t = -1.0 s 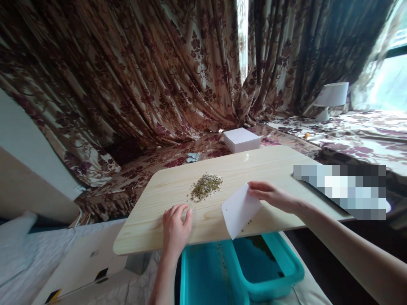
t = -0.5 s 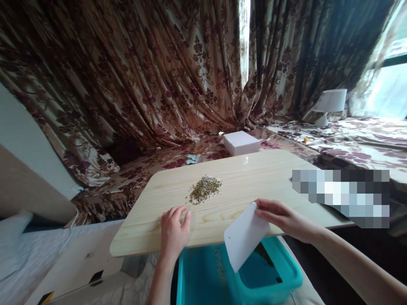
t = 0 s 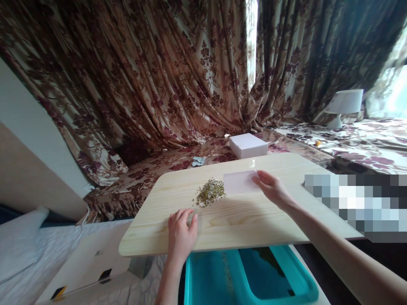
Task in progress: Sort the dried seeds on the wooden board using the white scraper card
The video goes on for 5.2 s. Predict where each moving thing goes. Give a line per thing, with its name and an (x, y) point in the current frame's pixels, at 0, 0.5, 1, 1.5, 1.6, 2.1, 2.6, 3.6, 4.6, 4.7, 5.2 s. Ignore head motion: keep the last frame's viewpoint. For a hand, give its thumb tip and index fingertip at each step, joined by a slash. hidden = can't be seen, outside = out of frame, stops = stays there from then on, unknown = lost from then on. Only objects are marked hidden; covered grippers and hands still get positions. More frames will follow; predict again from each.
white scraper card: (241, 184) (240, 183) (240, 184) (242, 187) (243, 186) (241, 186) (234, 193) (253, 189) (230, 208) (229, 215) (226, 220)
right hand: (249, 176)/(248, 175) (248, 177)/(248, 176) (247, 176)/(246, 176) (249, 178)/(248, 178) (249, 178)/(248, 178) (249, 179)/(248, 179) (240, 184)/(240, 183) (263, 185)/(264, 184) (237, 200)/(238, 200) (237, 207)/(238, 206) (236, 213)/(238, 210)

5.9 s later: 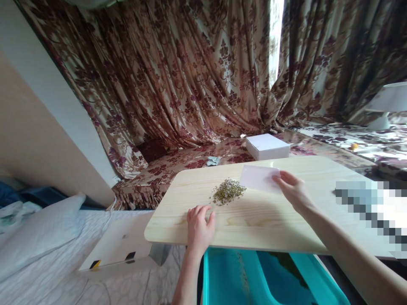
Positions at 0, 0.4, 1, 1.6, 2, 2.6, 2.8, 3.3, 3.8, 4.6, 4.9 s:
white scraper card: (261, 179) (263, 182) (259, 186) (258, 188) (259, 189) (250, 189) (255, 190) (254, 191) (260, 190) stops
right hand: (271, 176)/(272, 176) (273, 177)/(273, 177) (269, 181)/(269, 181) (269, 184)/(267, 182) (271, 185)/(269, 182) (262, 186)/(260, 184) (267, 185)/(265, 184) (268, 187)/(266, 186) (273, 186)/(270, 184) stops

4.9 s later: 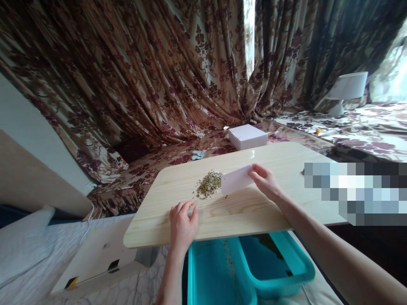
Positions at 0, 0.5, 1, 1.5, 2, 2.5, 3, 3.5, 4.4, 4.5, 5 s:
white scraper card: (238, 180) (240, 180) (237, 182) (237, 186) (246, 202) (261, 200) (240, 177) (241, 180) (244, 180) (244, 182) (238, 182)
right hand: (249, 174)/(249, 173) (252, 172)/(249, 171) (249, 175)/(246, 174) (248, 176)/(245, 176) (255, 186)/(253, 188) (271, 185)/(267, 185) (251, 171)/(250, 170) (252, 172)/(251, 172) (254, 173)/(253, 173) (254, 175)/(253, 176) (247, 174)/(246, 175)

